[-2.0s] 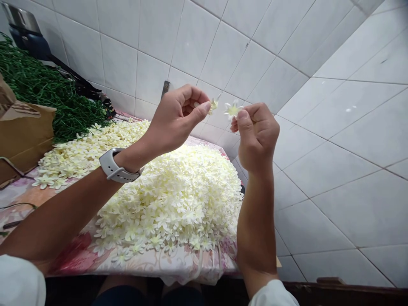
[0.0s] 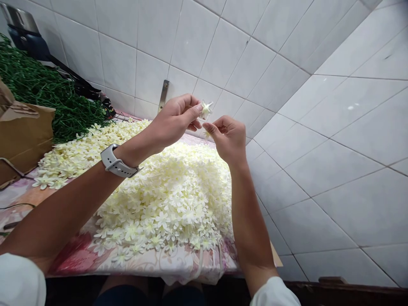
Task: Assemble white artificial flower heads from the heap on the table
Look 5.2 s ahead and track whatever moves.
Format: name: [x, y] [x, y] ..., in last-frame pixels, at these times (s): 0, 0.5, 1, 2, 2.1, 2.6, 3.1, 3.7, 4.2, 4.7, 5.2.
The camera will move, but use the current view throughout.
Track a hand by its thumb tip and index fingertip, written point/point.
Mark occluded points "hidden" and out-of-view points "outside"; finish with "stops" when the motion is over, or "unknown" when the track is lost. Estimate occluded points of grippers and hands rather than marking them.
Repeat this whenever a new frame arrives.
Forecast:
white artificial flower petal stack: [206, 110] [210, 119] [211, 126] [219, 118] [218, 117] [212, 115] [213, 118] [214, 122] [214, 117] [212, 121] [210, 117]
left hand: [208, 104]/[201, 115] [219, 105]/[197, 122] [224, 124]/[206, 129] [225, 118]/[207, 124] [226, 116]/[206, 124] [216, 106]/[198, 117] [206, 124]/[191, 129] [220, 123]/[209, 119] [216, 115]/[207, 110] [219, 118]/[210, 107] [211, 119]/[207, 109]
right hand: [203, 121]/[214, 135] [211, 120]/[213, 117] [217, 116]/[219, 129] [215, 121]/[221, 117] [214, 121]/[224, 118] [222, 114]/[221, 122] [212, 126]/[212, 129] [213, 126]/[219, 132] [219, 120]/[223, 121] [215, 121]/[218, 124] [212, 123]/[214, 126]

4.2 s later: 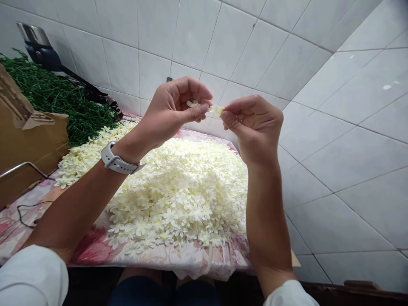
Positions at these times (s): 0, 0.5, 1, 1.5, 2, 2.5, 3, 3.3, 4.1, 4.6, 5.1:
white artificial flower petal stack: [215, 111] [214, 116] [211, 111] [218, 112] [238, 118] [227, 96] [227, 112] [213, 102] [235, 110] [234, 118] [229, 129]
left hand: [217, 109]/[208, 104] [220, 112]/[211, 100] [212, 113]/[208, 102] [226, 118]/[214, 98] [229, 119]/[220, 95] [233, 113]/[216, 104] [235, 108]/[213, 118] [222, 85]/[204, 116] [230, 93]/[197, 114] [239, 111]/[236, 121] [231, 143]/[231, 131]
right hand: [222, 114]/[226, 114] [217, 115]/[220, 118] [214, 117]/[216, 121] [221, 110]/[225, 123] [218, 124]/[229, 125] [222, 109]/[218, 119] [205, 125]/[217, 130] [209, 121]/[219, 131] [236, 116]/[249, 123] [239, 117]/[263, 125] [226, 141]/[256, 132]

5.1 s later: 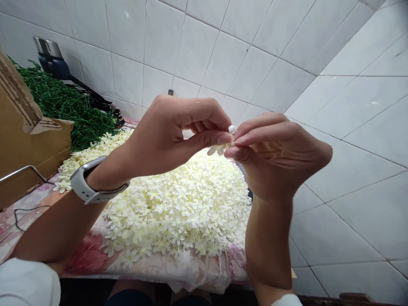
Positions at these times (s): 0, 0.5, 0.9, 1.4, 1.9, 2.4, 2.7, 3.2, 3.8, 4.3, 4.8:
white artificial flower petal stack: [224, 143] [246, 127] [227, 128] [212, 128] [216, 133] [212, 128] [221, 119] [218, 128] [230, 126] [228, 120] [225, 128]
left hand: [226, 155]/[227, 145] [217, 130]/[209, 127] [198, 134]/[197, 136] [220, 131]/[209, 123] [204, 139]/[222, 131] [217, 124]/[201, 120] [227, 125]/[212, 114] [230, 135]/[208, 123] [234, 143]/[220, 115] [227, 130]/[220, 116] [227, 140]/[223, 130]
right hand: [222, 153]/[245, 148] [248, 127]/[252, 135] [215, 141]/[211, 144] [204, 136]/[211, 130] [214, 142]/[223, 144] [210, 129]/[213, 135] [224, 122]/[223, 126] [226, 132]/[225, 137] [231, 136]/[230, 128] [223, 131]/[232, 126] [225, 127]/[225, 140]

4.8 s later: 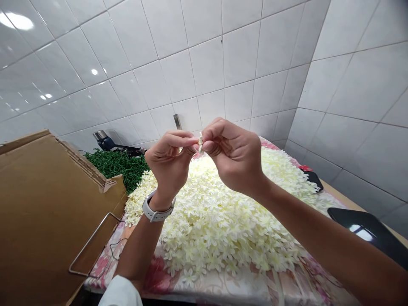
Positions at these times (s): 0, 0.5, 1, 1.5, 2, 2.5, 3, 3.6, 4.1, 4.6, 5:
white artificial flower petal stack: [200, 143] [201, 140] [202, 147] [198, 135] [197, 138] [194, 142] [197, 143] [198, 145] [196, 144] [200, 132] [205, 125]
left hand: [210, 149]/[199, 145] [204, 148]/[197, 147] [196, 146]/[202, 150] [196, 137]/[193, 135] [199, 144]/[194, 145] [195, 143]/[192, 151] [194, 146]/[193, 156] [197, 145]/[194, 152] [191, 142]/[191, 149] [197, 141]/[199, 133] [190, 129]/[187, 133]
right hand: [195, 145]/[205, 151] [193, 154]/[203, 150] [205, 139]/[208, 155] [193, 147]/[200, 142] [194, 151]/[200, 148] [195, 148]/[198, 153] [201, 147]/[200, 156] [199, 149]/[206, 160] [204, 145]/[201, 155] [204, 137]/[202, 142] [216, 124]/[215, 137]

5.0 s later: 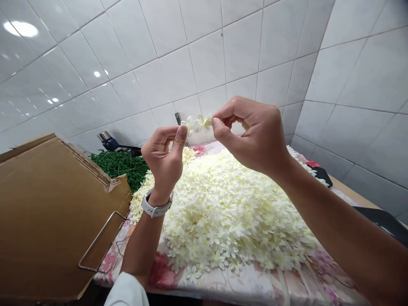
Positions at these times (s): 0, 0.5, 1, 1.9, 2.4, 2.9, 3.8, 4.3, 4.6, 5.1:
white artificial flower petal stack: [203, 123] [217, 115] [203, 129] [197, 135] [202, 130] [208, 135] [190, 137] [200, 144] [214, 123] [206, 133]
left hand: [188, 128]/[186, 132] [181, 124]/[180, 132] [201, 134]/[197, 126] [184, 137]/[188, 139] [182, 141]/[187, 141] [184, 137]/[186, 140] [185, 142]/[187, 144] [186, 148]/[195, 148] [180, 133]/[180, 137] [207, 139]/[207, 132]
right hand: [214, 122]/[214, 135] [219, 114]/[228, 124] [205, 126]/[209, 133] [200, 135]/[206, 141] [209, 132]/[213, 139] [213, 130]/[219, 136] [188, 147]/[194, 147] [208, 143]/[209, 153] [217, 124]/[220, 129] [205, 137]/[210, 137]

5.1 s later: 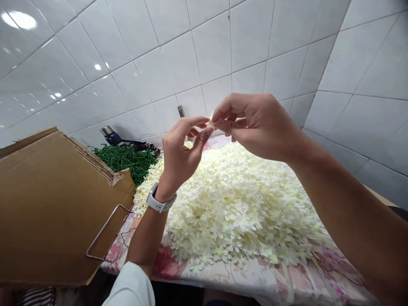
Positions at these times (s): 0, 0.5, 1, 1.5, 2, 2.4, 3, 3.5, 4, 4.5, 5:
white artificial flower petal stack: [211, 124] [212, 128] [203, 140] [205, 136] [203, 134] [205, 134] [205, 125] [212, 115] [208, 119] [208, 132] [212, 132]
left hand: [212, 131]/[212, 123] [213, 135]/[209, 135] [196, 136]/[202, 141] [198, 134]/[201, 142] [197, 132]/[201, 142] [197, 132]/[200, 141] [189, 120]/[189, 131] [175, 113]/[168, 117] [204, 129]/[205, 125] [203, 132]/[206, 135] [209, 134]/[211, 137]
right hand: [210, 128]/[216, 129] [208, 138]/[209, 131] [204, 148]/[205, 142] [209, 143]/[207, 128] [207, 139]/[209, 128] [210, 137]/[218, 130] [214, 134]/[220, 128] [220, 116]/[228, 110] [211, 124]/[216, 117] [212, 128]/[211, 123] [214, 129]/[211, 119]

